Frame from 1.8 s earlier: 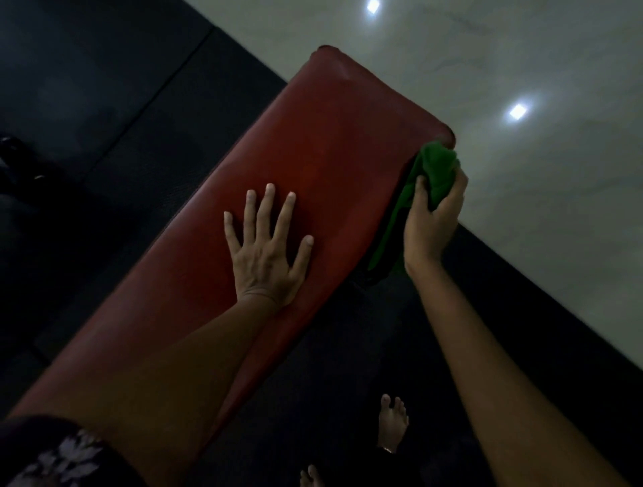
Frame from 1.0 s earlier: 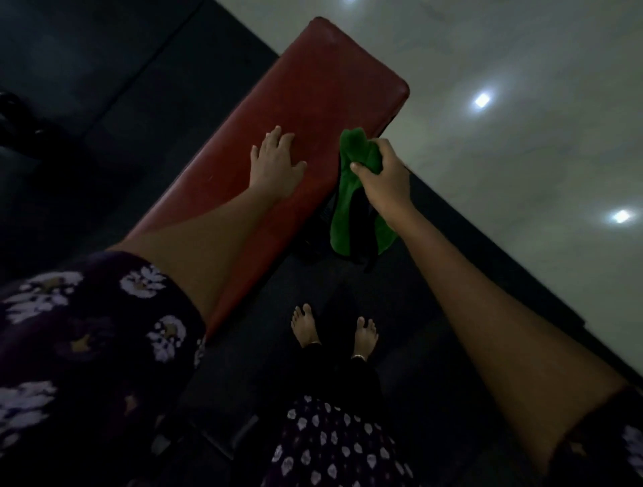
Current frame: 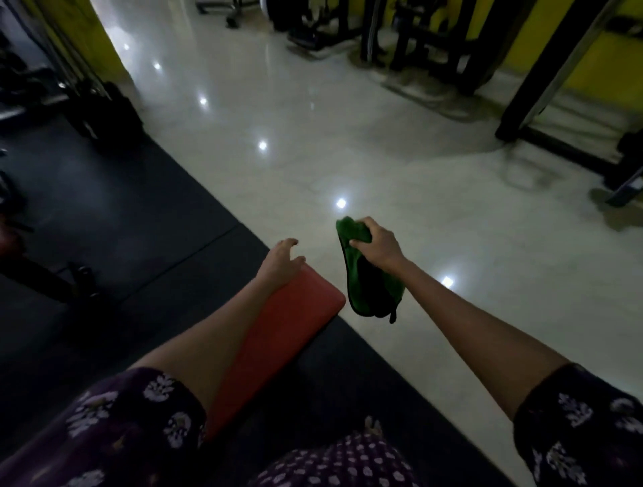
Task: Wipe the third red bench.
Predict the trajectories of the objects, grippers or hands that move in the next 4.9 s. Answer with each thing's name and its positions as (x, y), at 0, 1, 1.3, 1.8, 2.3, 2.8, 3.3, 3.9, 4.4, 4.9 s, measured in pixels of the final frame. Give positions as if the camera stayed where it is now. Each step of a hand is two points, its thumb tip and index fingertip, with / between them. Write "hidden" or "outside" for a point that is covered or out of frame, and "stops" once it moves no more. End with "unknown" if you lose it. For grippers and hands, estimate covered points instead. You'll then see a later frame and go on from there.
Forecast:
green cleaning cloth: (367, 269) (305, 126) (271, 113) (206, 103) (104, 114) outside outside outside outside outside
left hand: (301, 257)/(294, 241) (268, 138)/(252, 136) (229, 128)/(213, 130) (186, 128)/(168, 134) (80, 145)/(60, 156) outside outside outside outside outside
right hand: (350, 242)/(355, 228) (284, 111)/(275, 98) (248, 99)/(236, 90) (184, 96)/(168, 91) (73, 112)/(49, 108) outside outside outside outside outside

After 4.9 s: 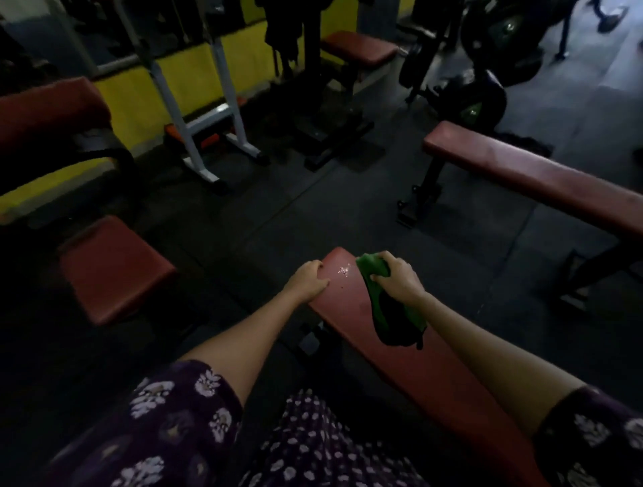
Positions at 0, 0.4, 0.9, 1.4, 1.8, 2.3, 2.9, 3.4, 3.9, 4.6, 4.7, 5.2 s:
green cleaning cloth: (390, 301) (369, 304) (357, 297) (355, 274) (355, 266) (351, 282) (361, 308) (364, 294) (371, 332) (414, 363) (391, 345) (400, 330)
left hand: (327, 279)/(320, 264) (319, 292)/(315, 282) (316, 275)/(309, 263) (315, 277)/(312, 270) (314, 277)/(312, 270) (313, 275)/(314, 268) (328, 274)/(328, 261) (330, 275)/(328, 263) (348, 287)/(350, 273) (361, 298)/(363, 287) (371, 308)/(373, 296) (373, 312)/(372, 297)
right hand: (371, 275)/(374, 257) (355, 290)/(355, 276) (337, 304)/(334, 290) (342, 269)/(342, 257) (339, 256)/(344, 246) (336, 278)/(341, 264) (351, 305)/(353, 289) (364, 287)/(372, 272) (358, 331)/(368, 311) (400, 347)/(418, 337) (379, 338)/(390, 322) (390, 317)/(399, 301)

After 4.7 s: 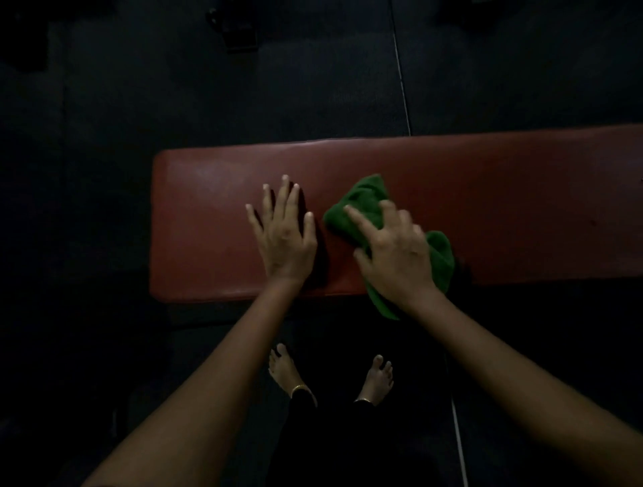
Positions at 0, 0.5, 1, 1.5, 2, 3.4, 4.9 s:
green cleaning cloth: (385, 239) (378, 201) (412, 204) (448, 226) (494, 252) (584, 182) outside
left hand: (306, 210)/(290, 185) (314, 212)/(291, 187) (316, 211)/(292, 187) (371, 195)/(345, 164) (422, 207)/(395, 176) (505, 212)/(466, 175) (596, 191)/(555, 158)
right hand: (359, 244)/(353, 203) (347, 196)/(339, 154) (380, 203)/(374, 159) (432, 233)/(424, 194) (470, 264)/(469, 220) (560, 168)/(565, 123) outside

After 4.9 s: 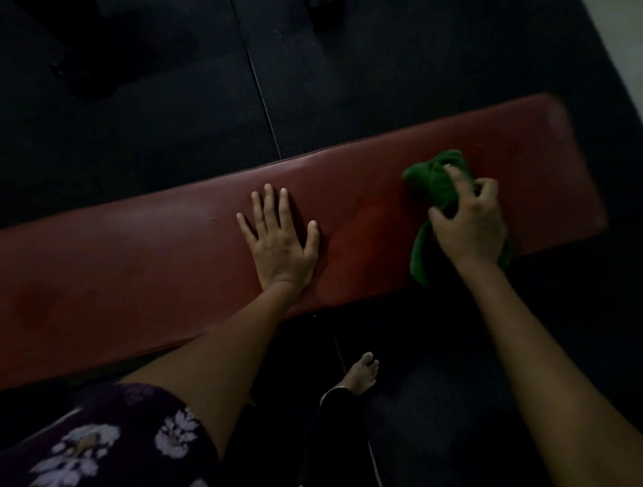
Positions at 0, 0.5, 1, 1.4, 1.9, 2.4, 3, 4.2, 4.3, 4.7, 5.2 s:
green cleaning cloth: (450, 211) (470, 176) (459, 167) (457, 204) (543, 196) (585, 176) (547, 126) (523, 225) (581, 218) (510, 251) (476, 188)
left hand: (312, 220)/(280, 191) (312, 220)/(279, 192) (310, 222)/(278, 194) (309, 221)/(275, 193) (419, 208)/(370, 185) (422, 204)/(374, 190) (421, 203)/(373, 189) (423, 202)/(375, 188) (424, 203)/(376, 190) (412, 214)/(379, 186) (336, 218)/(310, 181)
right hand: (430, 208)/(450, 167) (453, 162)/(484, 124) (436, 163)/(456, 117) (449, 211)/(444, 161) (519, 209)/(531, 159) (541, 175)/(560, 129) (502, 124)/(513, 85) (509, 243)/(523, 194) (550, 229)/(572, 185) (484, 267)/(499, 222) (468, 176)/(484, 134)

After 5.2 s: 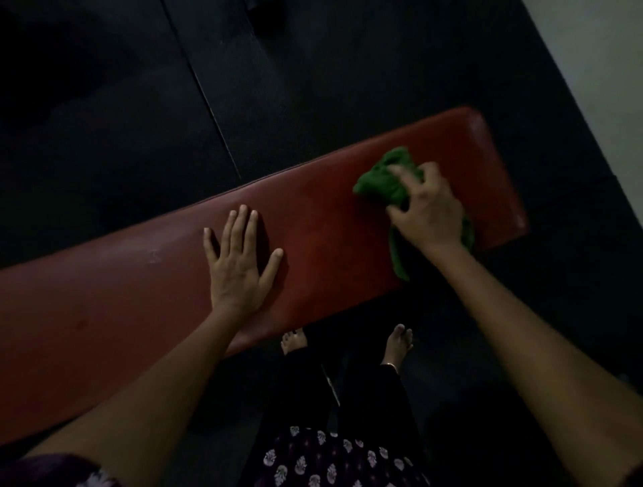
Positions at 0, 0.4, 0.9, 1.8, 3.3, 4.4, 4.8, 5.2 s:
green cleaning cloth: (408, 205) (323, 203) (349, 248) (310, 225) (192, 312) (78, 313) (148, 314) (89, 351)
left hand: (277, 248)/(249, 212) (276, 247)/(250, 213) (272, 254)/(253, 216) (199, 301)/(182, 264) (93, 342)/(67, 299) (6, 379)/outside (7, 379)/outside outside
right hand: (399, 194)/(410, 153) (307, 202)/(304, 161) (328, 253)/(336, 209) (272, 221)/(288, 184) (168, 315)/(181, 271) (47, 322)/(52, 277) (119, 312)/(139, 275) (71, 351)/(75, 311)

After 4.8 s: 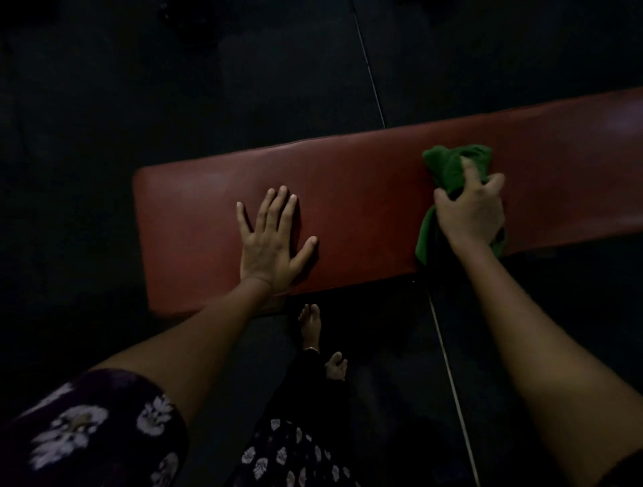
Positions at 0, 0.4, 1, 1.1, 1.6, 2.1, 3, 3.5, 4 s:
green cleaning cloth: (459, 199) (396, 223) (287, 233) (236, 265) (227, 319) (300, 296) (396, 278) (440, 273) (467, 263)
left hand: (312, 237)/(290, 199) (306, 234)/(291, 199) (184, 260)/(188, 224) (176, 257)/(187, 224) (231, 246)/(240, 212) (244, 250)/(248, 213) (370, 228)/(374, 193) (375, 235)/(374, 192) (405, 215)/(403, 181)
right hand: (428, 193)/(454, 162) (377, 221)/(393, 183) (254, 229)/(277, 194) (213, 264)/(229, 225) (223, 312)/(255, 307) (301, 296)/(325, 298) (401, 279)/(419, 278) (442, 270)/(459, 272) (462, 262)/(480, 266)

